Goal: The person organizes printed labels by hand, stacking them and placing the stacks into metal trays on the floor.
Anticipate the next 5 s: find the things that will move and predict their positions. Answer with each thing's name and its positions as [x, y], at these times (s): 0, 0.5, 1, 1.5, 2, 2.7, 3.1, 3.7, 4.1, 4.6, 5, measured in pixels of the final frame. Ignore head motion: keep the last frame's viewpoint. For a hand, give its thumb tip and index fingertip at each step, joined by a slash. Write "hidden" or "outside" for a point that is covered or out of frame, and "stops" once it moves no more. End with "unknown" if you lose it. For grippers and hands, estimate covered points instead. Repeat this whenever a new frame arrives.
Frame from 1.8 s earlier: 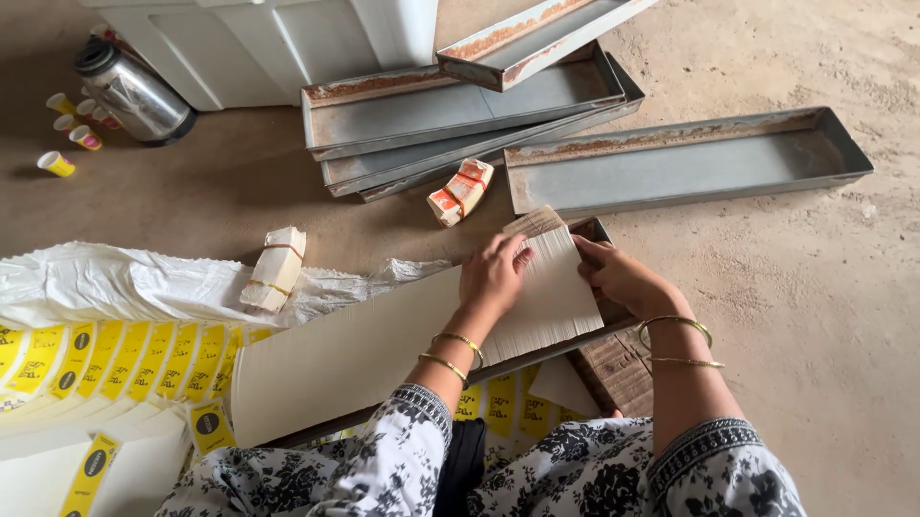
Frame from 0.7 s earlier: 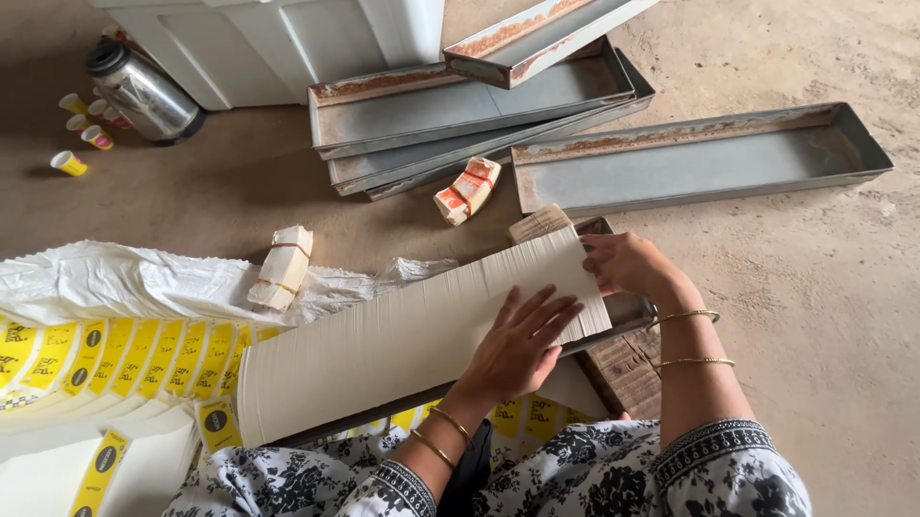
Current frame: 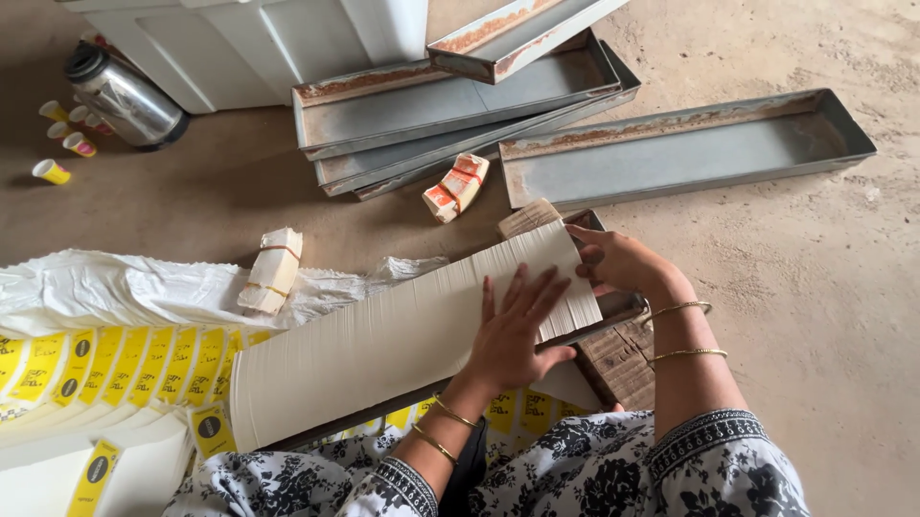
small stack of yellow printed labels: [91, 478] [91, 478] [91, 478] [91, 478] [91, 478] [91, 478] [91, 478] outside [83, 488] [84, 483] [96, 477]
left hand: [572, 354]/[567, 279] [572, 377]/[544, 298] [559, 357]/[550, 307] [565, 352]/[578, 287] [558, 268]/[546, 225] [253, 355]/[267, 340] [230, 350]/[236, 333] [148, 483]/[100, 476] [94, 495]/[32, 463] outside outside
right hand: [587, 274]/[568, 224] [585, 272]/[570, 226] [604, 274]/[573, 223] [593, 270]/[572, 225] [586, 282]/[571, 232] [610, 278]/[596, 238] [626, 265]/[607, 237] unknown

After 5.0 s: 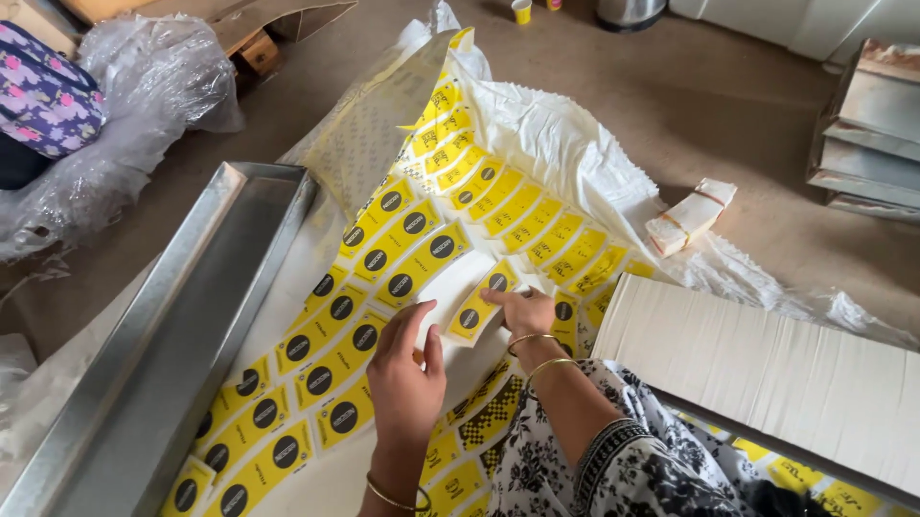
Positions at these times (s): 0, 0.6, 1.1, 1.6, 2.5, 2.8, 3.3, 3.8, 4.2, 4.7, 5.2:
small stack of yellow printed labels: [479, 302] [467, 305] [468, 300] [573, 288] [572, 491] outside [576, 514] outside outside outside outside
left hand: [434, 326]/[430, 302] [439, 328]/[435, 306] [436, 325]/[434, 307] [440, 320]/[438, 299] [517, 480]/[515, 415] [470, 509]/[511, 427] [543, 495]/[523, 418] [704, 445]/[726, 371] [817, 456]/[818, 392] [770, 431]/[768, 395] [884, 454]/outside
right hand: [485, 295]/[501, 294] [460, 290]/[480, 274] [465, 322]/[478, 295] [563, 302]/[574, 290] [587, 511]/[613, 443] outside/[606, 467] outside/[604, 463] outside/[897, 485] outside outside outside

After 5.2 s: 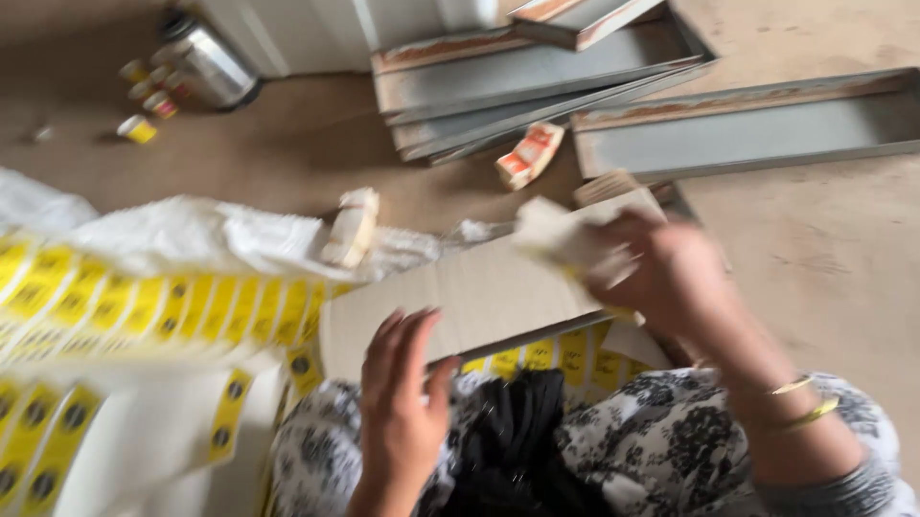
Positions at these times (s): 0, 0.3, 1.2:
small stack of yellow printed labels: [575, 254] [360, 485] [344, 496]
left hand: [445, 360]/[425, 316] [333, 502]/[327, 435] [290, 505]/[270, 449]
right hand: [592, 290]/[590, 232] outside/[344, 464] outside/[338, 470]

